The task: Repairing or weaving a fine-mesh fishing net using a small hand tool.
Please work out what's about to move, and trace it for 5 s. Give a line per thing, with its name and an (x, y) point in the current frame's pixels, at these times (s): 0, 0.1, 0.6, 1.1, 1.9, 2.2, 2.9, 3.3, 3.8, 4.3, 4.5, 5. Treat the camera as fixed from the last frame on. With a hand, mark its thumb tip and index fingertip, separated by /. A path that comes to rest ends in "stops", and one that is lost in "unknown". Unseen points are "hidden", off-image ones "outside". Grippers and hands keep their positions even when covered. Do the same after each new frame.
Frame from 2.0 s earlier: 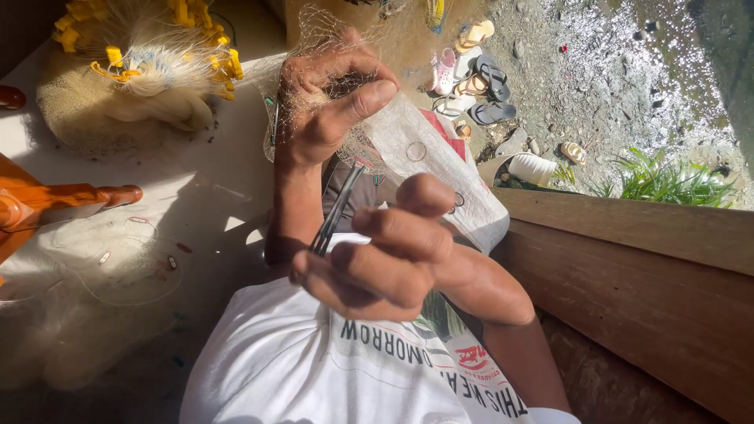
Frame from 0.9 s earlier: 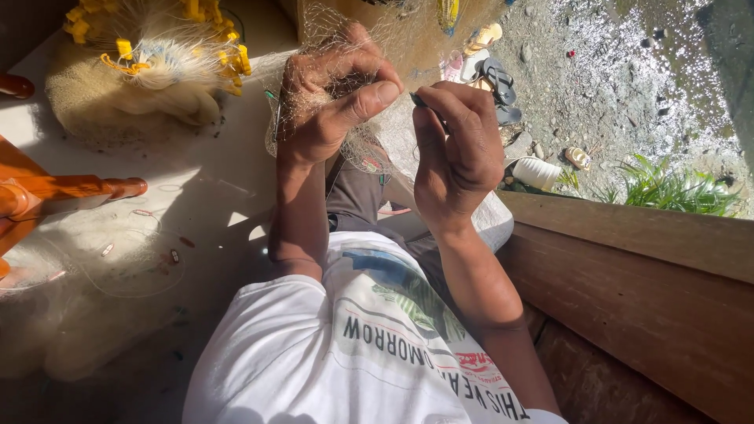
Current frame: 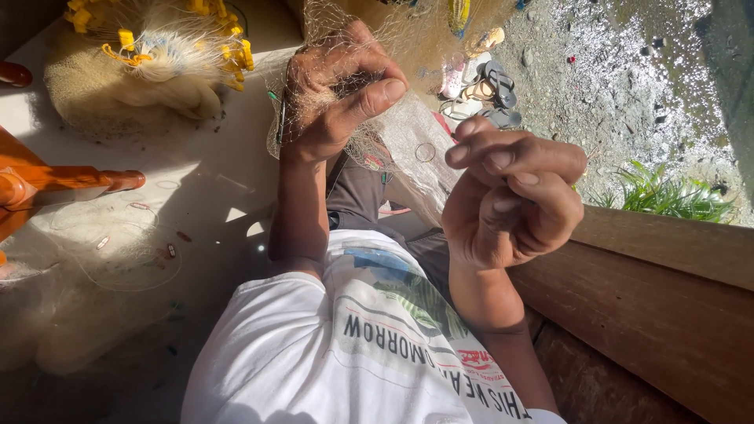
fine-mesh fishing net: (333, 92) (335, 90) (350, 97) (353, 99) (349, 106) (340, 103) (343, 97) (353, 94) (357, 98) (352, 99) (356, 77) (370, 72)
dark netting needle: (509, 194) (536, 202) (468, 155) (451, 206) (439, 226) (452, 210) (438, 195) (436, 189) (427, 195) (424, 192) (420, 187) (428, 176)
left hand: (396, 90)/(400, 86) (398, 89)/(402, 85) (415, 112)/(415, 104) (417, 110)/(419, 103) (415, 124)/(414, 114) (416, 120)/(412, 111) (418, 108)/(406, 101) (432, 94)/(415, 89) (431, 92)/(421, 91) (409, 110)/(422, 103) (422, 82)/(423, 96) (436, 71)/(441, 76)
right hand: (505, 193)/(517, 179) (533, 210)/(551, 185) (450, 153)/(452, 140) (434, 203)/(424, 187) (416, 210)/(400, 215) (431, 203)/(420, 204) (417, 194)/(407, 187) (413, 186)/(404, 182) (402, 191)/(393, 185) (401, 187)/(393, 182) (398, 177)/(389, 173) (405, 165)/(398, 160)

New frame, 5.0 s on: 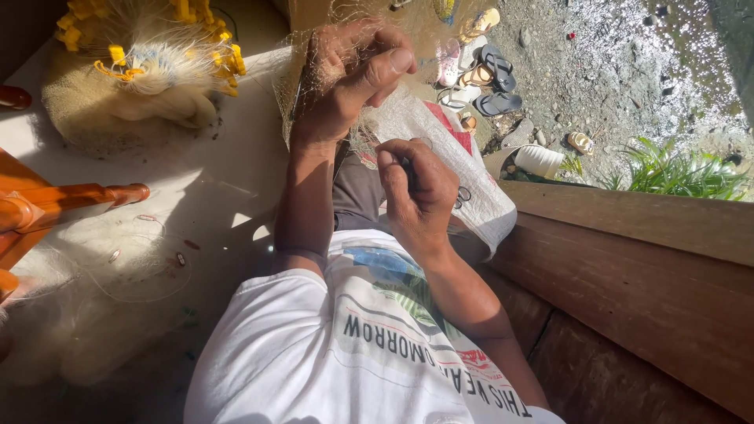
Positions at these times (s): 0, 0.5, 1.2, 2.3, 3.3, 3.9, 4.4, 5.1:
fine-mesh fishing net: (336, 71) (335, 76) (315, 89) (310, 81) (301, 83) (298, 82) (300, 86) (310, 88)
dark netting needle: (408, 170) (400, 172) (418, 179) (392, 131) (391, 78) (354, 74) (396, 188) (372, 159)
left hand: (401, 63)/(408, 67) (396, 58)/(402, 63) (367, 86)/(369, 71) (338, 71)/(349, 61) (353, 75)/(360, 72) (345, 86)/(352, 76) (346, 85)/(353, 81) (359, 90)/(370, 81)
right hand: (385, 161)/(376, 156) (377, 166)/(369, 158) (392, 178)/(382, 169) (395, 159)/(392, 114) (392, 80)/(423, 58) (351, 91)/(350, 58) (420, 194)/(420, 171) (372, 121)/(393, 84)

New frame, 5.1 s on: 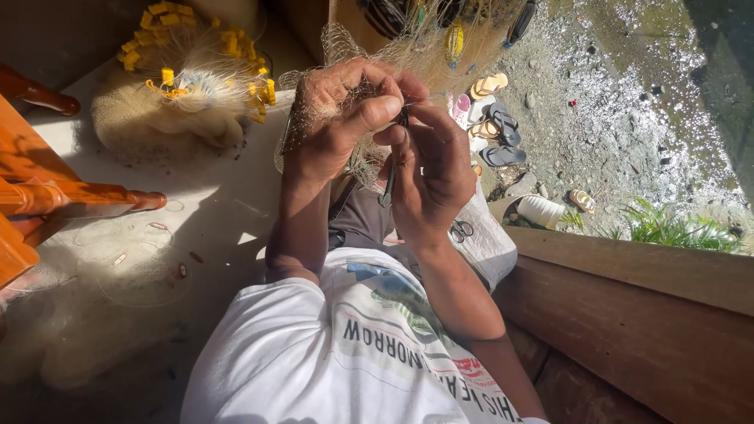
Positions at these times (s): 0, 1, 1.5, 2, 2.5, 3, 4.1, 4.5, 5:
fine-mesh fishing net: (348, 104) (343, 107) (339, 108) (352, 105) (354, 107) (359, 107) (366, 108) (366, 114) (373, 117)
dark netting needle: (392, 171) (401, 119) (403, 98) (467, 221) (427, 147) (409, 184) (408, 202) (407, 213) (419, 200)
left hand: (390, 109)/(399, 104) (385, 114)/(393, 115) (387, 117)/(393, 110) (399, 117)/(399, 115) (402, 119)/(404, 115) (400, 119)/(405, 117) (403, 130)/(410, 124) (414, 137)/(418, 137) (431, 128)/(430, 113)
right hand: (396, 138)/(418, 108) (405, 128)/(408, 116) (404, 122)/(420, 84) (472, 234)/(486, 218) (411, 155)/(413, 131) (389, 190)/(390, 177) (384, 208)/(381, 191) (390, 216)/(381, 207) (401, 198)/(389, 195)

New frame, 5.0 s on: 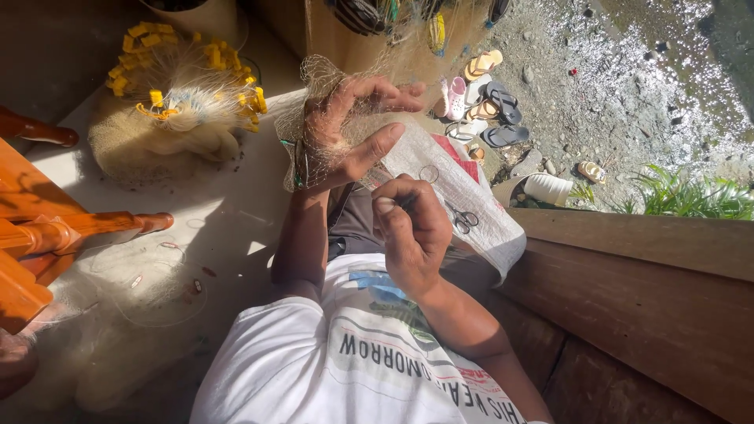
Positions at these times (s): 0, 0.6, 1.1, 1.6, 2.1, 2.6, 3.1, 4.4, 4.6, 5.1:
fine-mesh fishing net: (345, 124) (349, 126) (343, 125) (346, 123) (335, 124) (339, 129) (330, 126) (317, 110) (316, 109) (295, 118)
dark netting needle: (404, 201) (407, 203) (462, 175) (495, 180) (497, 190) (404, 119) (411, 149) (391, 153) (392, 154) (448, 174)
left hand: (407, 127)/(403, 112) (415, 116)/(402, 115) (362, 115)/(356, 103) (339, 89)/(359, 81) (314, 83)/(336, 83) (330, 92)/(355, 107) (312, 98)/(330, 100) (325, 138)/(292, 115) (319, 133)/(290, 110) (325, 146)/(288, 124)
right hand: (385, 202)/(373, 200) (385, 203)/(381, 197) (443, 172)/(440, 166) (482, 170)/(474, 166) (479, 177)/(472, 167) (375, 126)/(376, 119) (379, 142)/(386, 137) (364, 152)/(362, 150) (367, 153)/(365, 150) (441, 177)/(437, 135)

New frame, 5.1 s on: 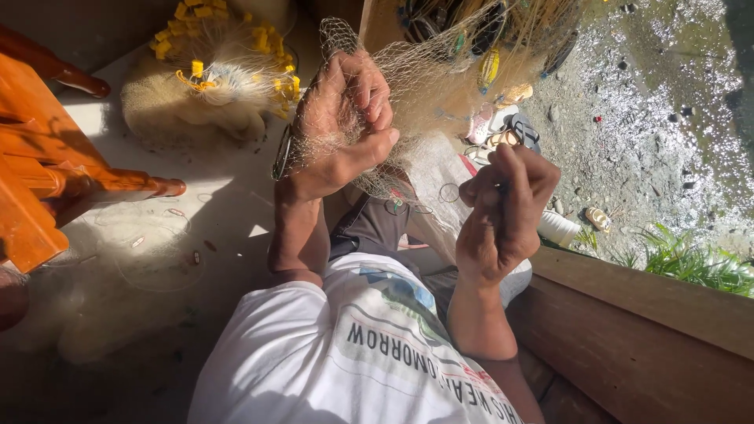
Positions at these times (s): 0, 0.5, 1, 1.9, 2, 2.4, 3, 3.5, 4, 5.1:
fine-mesh fishing net: (371, 104) (365, 111) (372, 112) (388, 120) (388, 122) (386, 116) (377, 116) (380, 116) (380, 114) (383, 123)
dark netting needle: (501, 188) (420, 133) (424, 141) (511, 111) (525, 106) (592, 83) (577, 183) (579, 209) (605, 212) (577, 259)
left hand: (389, 136)/(366, 107) (394, 149)/(364, 111) (397, 150)/(378, 117) (394, 150)/(383, 122) (397, 149)/(386, 122) (406, 117)/(377, 102) (385, 114)/(367, 107) (394, 129)/(373, 111) (391, 117)/(369, 105) (411, 124)/(414, 112)
right hand: (492, 190)/(500, 149) (421, 138)/(419, 122) (429, 153)/(448, 136) unknown

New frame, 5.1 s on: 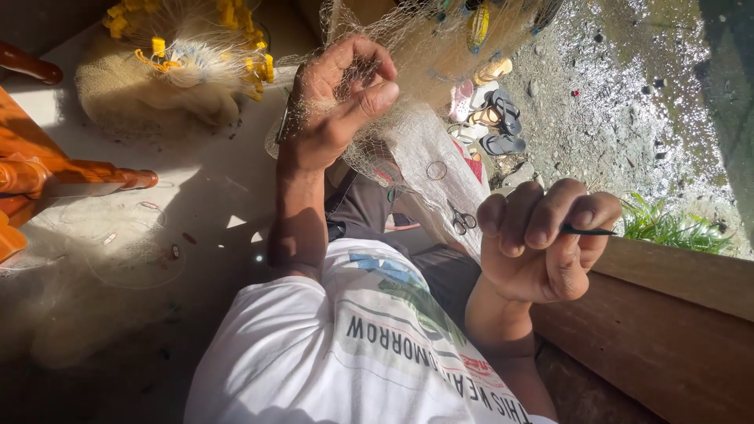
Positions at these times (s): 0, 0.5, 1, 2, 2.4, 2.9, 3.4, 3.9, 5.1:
fine-mesh fishing net: (359, 94) (373, 81) (376, 103) (355, 107) (358, 102) (359, 88) (364, 92) (352, 90) (351, 101)
dark netting needle: (571, 230) (247, 212) outside (401, 77) (423, 102) (513, 126) (500, 129) (491, 131) (495, 141)
left hand: (390, 94)/(392, 81) (364, 89)/(373, 92) (388, 37)/(381, 65) (366, 49)/(375, 103) (392, 56)/(384, 101) (399, 100)/(378, 87) (393, 103)/(378, 94) (388, 100)/(363, 91) (390, 118)/(385, 104)
right hand: (564, 241)/(579, 225) (258, 216)/(252, 197) outside (396, 86)/(401, 72) (422, 111)/(445, 71) (531, 156)/(537, 137) (443, 97)/(461, 77) (458, 125)/(453, 120) (480, 150)/(469, 128)

